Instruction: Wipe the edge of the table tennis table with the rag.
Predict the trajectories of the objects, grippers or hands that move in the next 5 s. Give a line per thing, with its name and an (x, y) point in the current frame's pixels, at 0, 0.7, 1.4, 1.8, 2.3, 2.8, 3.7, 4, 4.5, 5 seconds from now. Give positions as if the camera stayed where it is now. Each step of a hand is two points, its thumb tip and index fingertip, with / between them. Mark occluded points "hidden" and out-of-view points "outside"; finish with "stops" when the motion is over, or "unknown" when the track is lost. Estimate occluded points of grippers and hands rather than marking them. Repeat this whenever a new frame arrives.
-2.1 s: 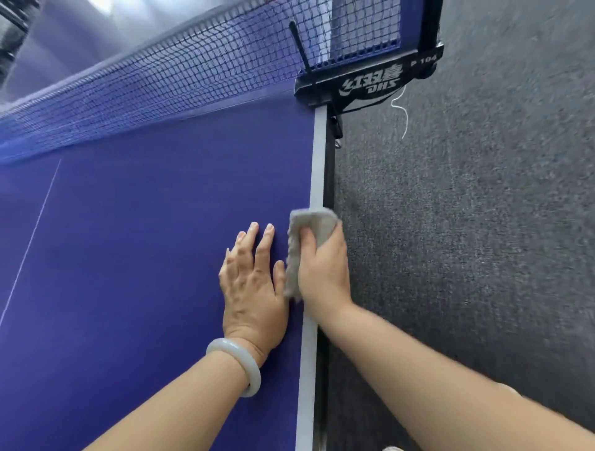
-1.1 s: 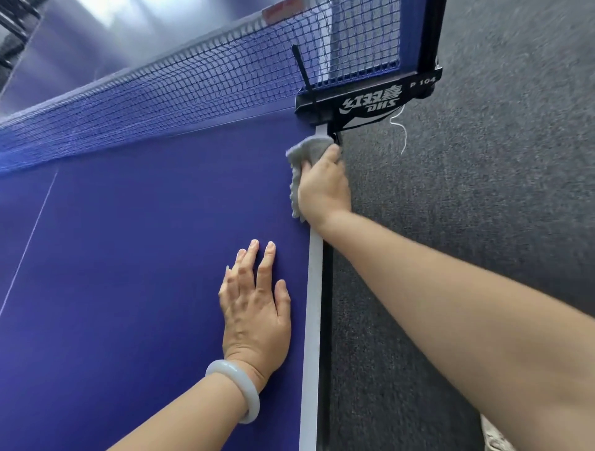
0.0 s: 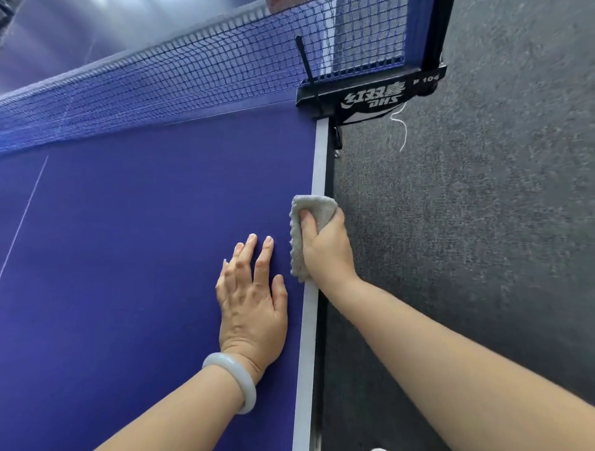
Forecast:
grey rag: (308, 230) (307, 300) (305, 375) (302, 344) outside outside outside outside outside outside
left hand: (276, 276)/(267, 239) (274, 275)/(266, 242) (268, 407)/(264, 353) (268, 410)/(268, 357) (263, 401)/(262, 355) (264, 403)/(262, 358) outside outside outside outside
right hand: (302, 211)/(323, 211) (304, 284)/(311, 279) (302, 362)/(307, 335) (303, 331)/(315, 313) (304, 442)/(309, 400) outside outside outside outside outside

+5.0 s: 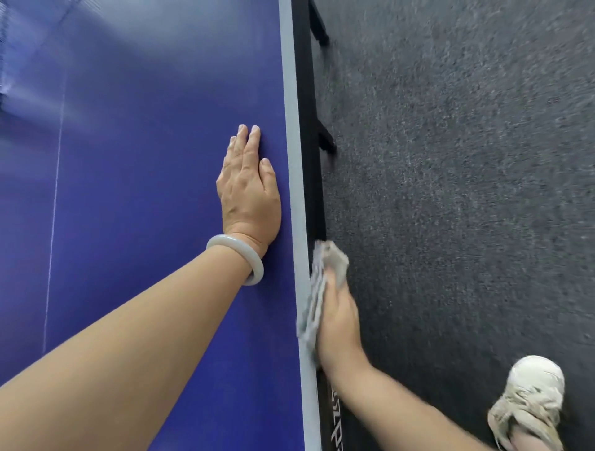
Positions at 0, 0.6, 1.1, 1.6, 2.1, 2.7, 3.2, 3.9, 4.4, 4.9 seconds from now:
grey rag: (320, 293) (301, 292) (300, 290) (310, 410) outside (316, 426) outside outside outside outside
left hand: (258, 159)/(250, 126) (258, 160)/(252, 133) (271, 360)/(259, 312) (267, 364)/(257, 316) (263, 355)/(252, 315) outside/(269, 428) outside outside outside outside
right hand: (324, 263)/(311, 252) (286, 278)/(314, 264) (286, 273)/(314, 264) (298, 401)/(318, 349) outside (297, 433)/(314, 398) outside outside outside outside/(309, 446)

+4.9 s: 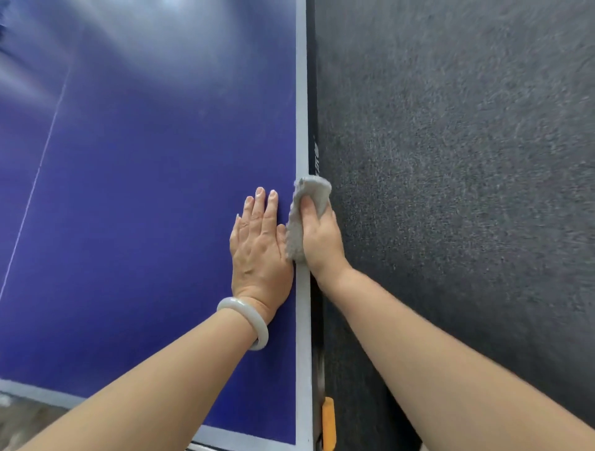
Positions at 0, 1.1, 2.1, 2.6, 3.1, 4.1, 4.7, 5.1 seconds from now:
grey rag: (305, 212) (305, 142) outside (305, 2) outside outside outside outside
left hand: (279, 225)/(269, 193) (285, 61)/(278, 39) (280, 40)/(278, 25) outside outside outside outside outside
right hand: (301, 196)/(297, 194) (301, 109)/(303, 125) outside/(301, 2) outside/(302, 2) outside outside outside outside

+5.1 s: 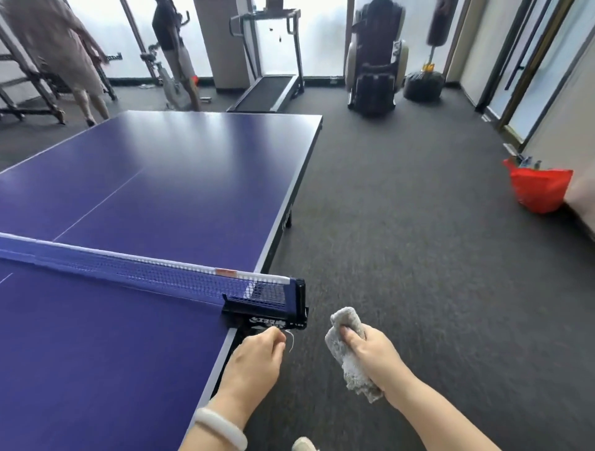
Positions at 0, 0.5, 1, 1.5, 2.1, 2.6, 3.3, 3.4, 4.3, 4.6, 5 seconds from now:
grey rag: (351, 353) (321, 254) (274, 270) (250, 296) (256, 274) (263, 259) (272, 241) (269, 253) (279, 229) (280, 227) (290, 205)
left hand: (283, 338)/(287, 339) (264, 236)/(267, 235) (248, 236)/(248, 234) (253, 241)/(249, 231) (252, 239)/(249, 230) (252, 238)/(249, 229) (252, 239)/(249, 228) (253, 239)/(250, 228) (271, 204)/(269, 197) stops
right hand: (341, 327)/(339, 343) (315, 235)/(311, 243) (274, 252)/(267, 262) (242, 293)/(242, 296) (247, 273)/(256, 268) (253, 259)/(261, 252) (264, 237)/(272, 236) (261, 249)/(269, 248) (270, 221)/(277, 226) (288, 217)/(281, 222) (293, 200)/(294, 203)

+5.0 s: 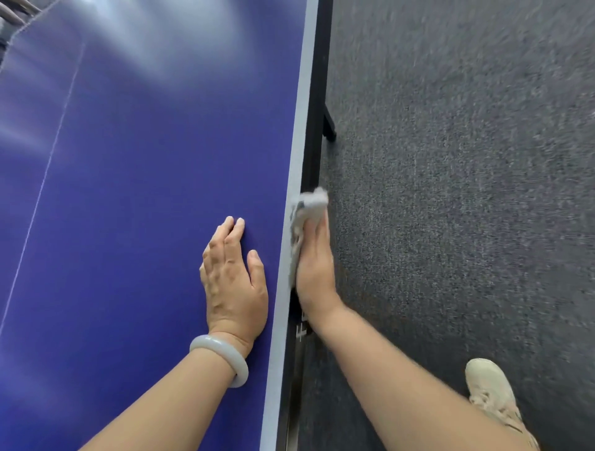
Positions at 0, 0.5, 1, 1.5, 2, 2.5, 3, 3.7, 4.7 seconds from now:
grey rag: (305, 228) (304, 241) (301, 222) (307, 172) (308, 181) (313, 88) (314, 42) (318, 16) (314, 69)
left hand: (251, 252)/(241, 222) (250, 252)/(241, 222) (247, 255)/(240, 224) (250, 254)/(242, 226) (252, 154)/(247, 129) (269, 84)/(265, 60) (269, 87)/(264, 63) stops
right hand: (309, 220)/(315, 205) (305, 234)/(313, 208) (298, 212)/(310, 186) (295, 141)/(296, 143) (295, 152)/(304, 146) (306, 72)/(328, 60) (307, 32)/(331, 12) (309, 3)/outside (303, 44)/(326, 51)

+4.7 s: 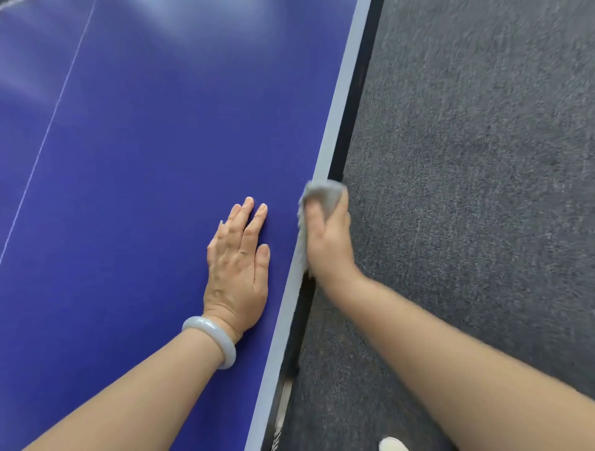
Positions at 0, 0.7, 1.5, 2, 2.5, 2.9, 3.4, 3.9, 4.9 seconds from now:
grey rag: (318, 214) (291, 322) (263, 432) outside outside outside outside outside outside
left hand: (262, 245)/(262, 207) (243, 304)/(255, 272) outside/(203, 405) (204, 443)/(202, 402) (204, 446)/(204, 404) (208, 447)/(203, 407) outside outside outside
right hand: (308, 196)/(337, 184) (278, 315)/(312, 285) (247, 420)/(282, 384) outside/(265, 450) outside outside/(273, 433) outside outside outside

